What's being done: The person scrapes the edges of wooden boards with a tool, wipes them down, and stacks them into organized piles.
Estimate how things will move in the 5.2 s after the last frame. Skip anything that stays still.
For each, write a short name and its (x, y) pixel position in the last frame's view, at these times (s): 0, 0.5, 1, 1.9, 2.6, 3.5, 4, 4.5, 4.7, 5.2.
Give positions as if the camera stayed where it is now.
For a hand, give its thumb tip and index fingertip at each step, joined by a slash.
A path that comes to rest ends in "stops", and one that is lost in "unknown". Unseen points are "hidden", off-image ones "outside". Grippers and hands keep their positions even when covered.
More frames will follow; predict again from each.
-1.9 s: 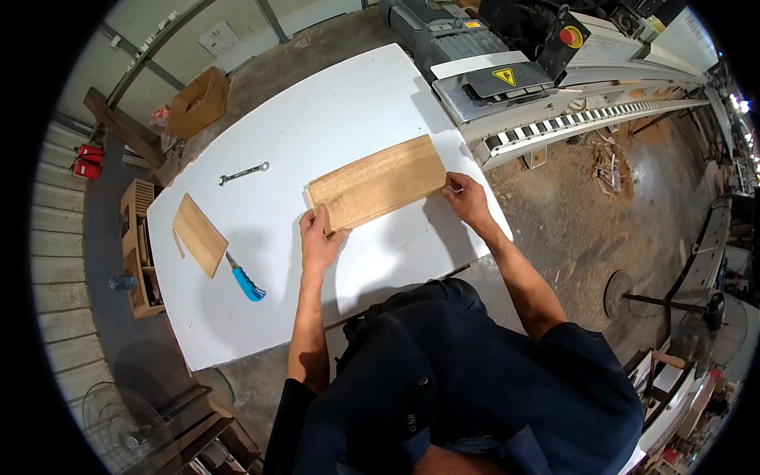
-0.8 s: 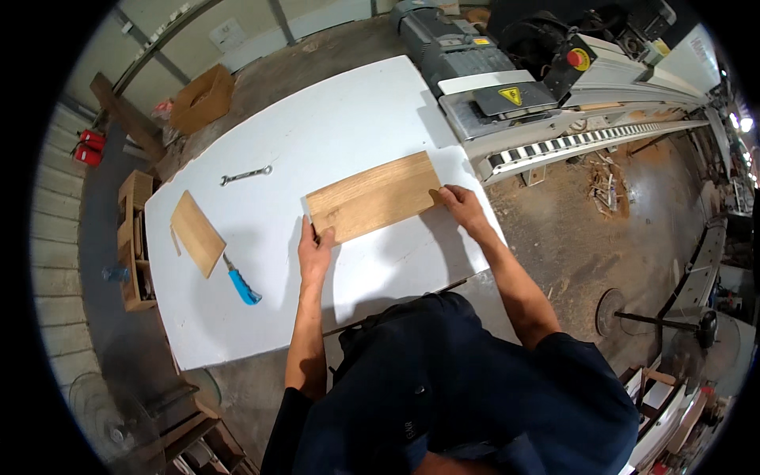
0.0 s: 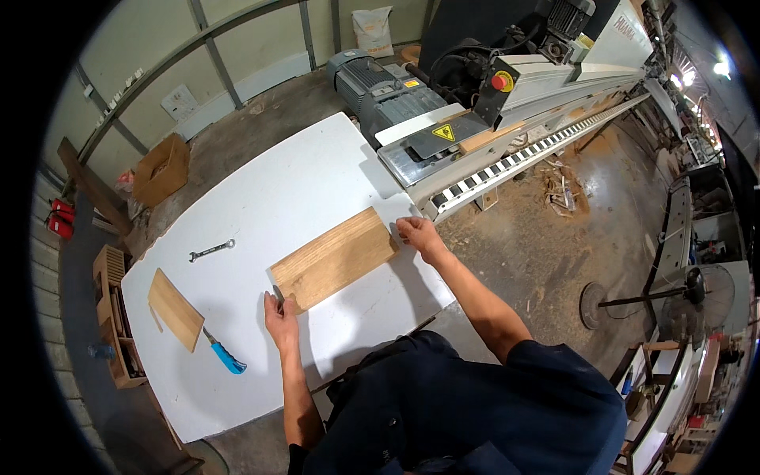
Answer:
blue utility knife: (226, 355) (226, 355) (226, 355) (226, 355) (228, 390) (352, 426) (368, 403) (364, 404) (359, 406) (342, 414)
wooden board: (489, 135) (489, 135) (411, 165) (316, 304) (313, 366) (299, 408) stops
left hand: (288, 301)/(268, 292) (285, 308)/(266, 298) (336, 287)/(325, 271) (284, 343)/(282, 330) (245, 393)/(239, 392) (344, 423)/(335, 418) (369, 388)/(353, 390) (365, 389)/(349, 393) (359, 392)/(343, 396) (341, 400)/(327, 404)
right hand: (397, 222)/(395, 226) (418, 174)/(410, 188) (392, 190)/(390, 197) (381, 271)/(375, 266) (364, 352)/(377, 351) (340, 401)/(320, 406) (320, 378)/(296, 375) stops

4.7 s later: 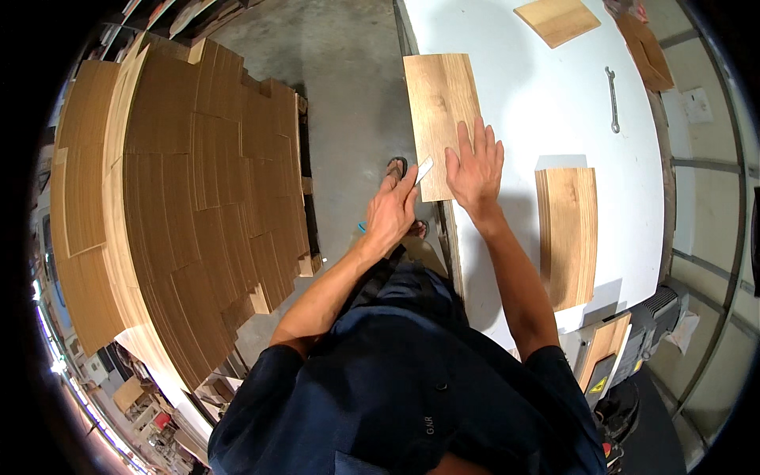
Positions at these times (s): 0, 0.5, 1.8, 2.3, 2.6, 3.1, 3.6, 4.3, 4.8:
blue utility knife: (401, 190) (398, 162) (385, 97) (374, 76) (382, 149) (374, 86) (376, 35) (425, 22) (425, 22)
wooden board: (445, 125) (445, 125) (445, 124) (443, 126) (443, 123) (444, 123) (446, 122) (507, 178) (574, 236)
left hand: (413, 191)/(413, 169) (409, 164)/(409, 142) (399, 98)/(398, 81) (388, 73)/(388, 58) (399, 147)/(417, 126) (393, 96)/(417, 77) (398, 36)/(414, 22) (489, 114)/(499, 117) (548, 173)/(551, 164)
right hand: (450, 153)/(465, 125) (451, 153)/(465, 126) (450, 157)/(464, 128) (451, 159)/(464, 129) (452, 159)/(465, 127) (457, 160)/(468, 132) (450, 165)/(471, 134) (473, 227)/(522, 185) (581, 287)/(590, 286)

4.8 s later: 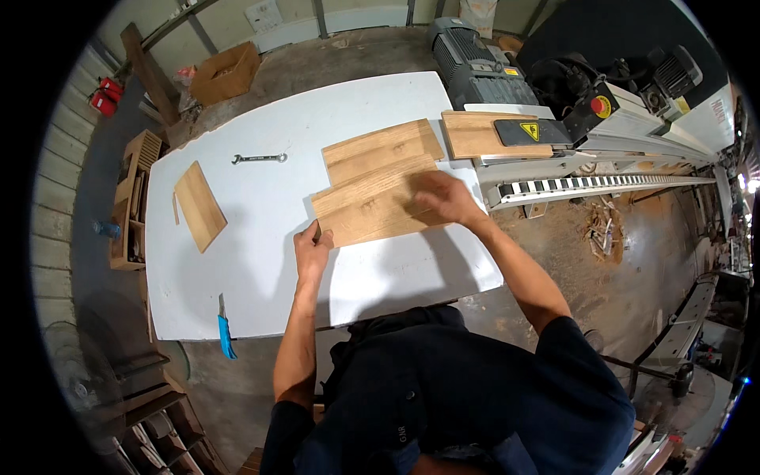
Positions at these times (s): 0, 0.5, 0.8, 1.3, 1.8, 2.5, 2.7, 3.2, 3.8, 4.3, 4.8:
wooden board: (380, 204) (383, 196) (380, 205) (326, 199) hidden hidden hidden hidden hidden hidden hidden
wooden board: (380, 148) (380, 148) (380, 148) (380, 148) (381, 149) (403, 193) (399, 198) (375, 207) (375, 207) hidden hidden
wooden board: (494, 135) (495, 136) (473, 157) (406, 199) (405, 208) hidden hidden hidden hidden hidden hidden
wooden board: hidden hidden hidden hidden hidden (560, 138) (560, 138) (518, 136) (486, 192) (402, 221) (395, 214)
left hand: (330, 234)/(324, 225) (381, 234)/(359, 185) (379, 242)/(364, 193) (350, 217)/(331, 199) (354, 164)/(341, 164) (354, 225)/(322, 203) (344, 220)/(323, 211) (335, 219)/(329, 213) (411, 222)/(406, 209) (329, 215)/(324, 197) (340, 209)/(335, 210)
right hand: (424, 194)/(425, 176) (463, 153)/(459, 157) (446, 182)/(442, 188) (357, 244)/(353, 252) (428, 148)/(438, 143) (466, 183)/(476, 173) (456, 190)/(461, 192) (473, 158)/(464, 166) (458, 208)/(455, 215) (463, 195)/(472, 190) (429, 184)/(443, 192)

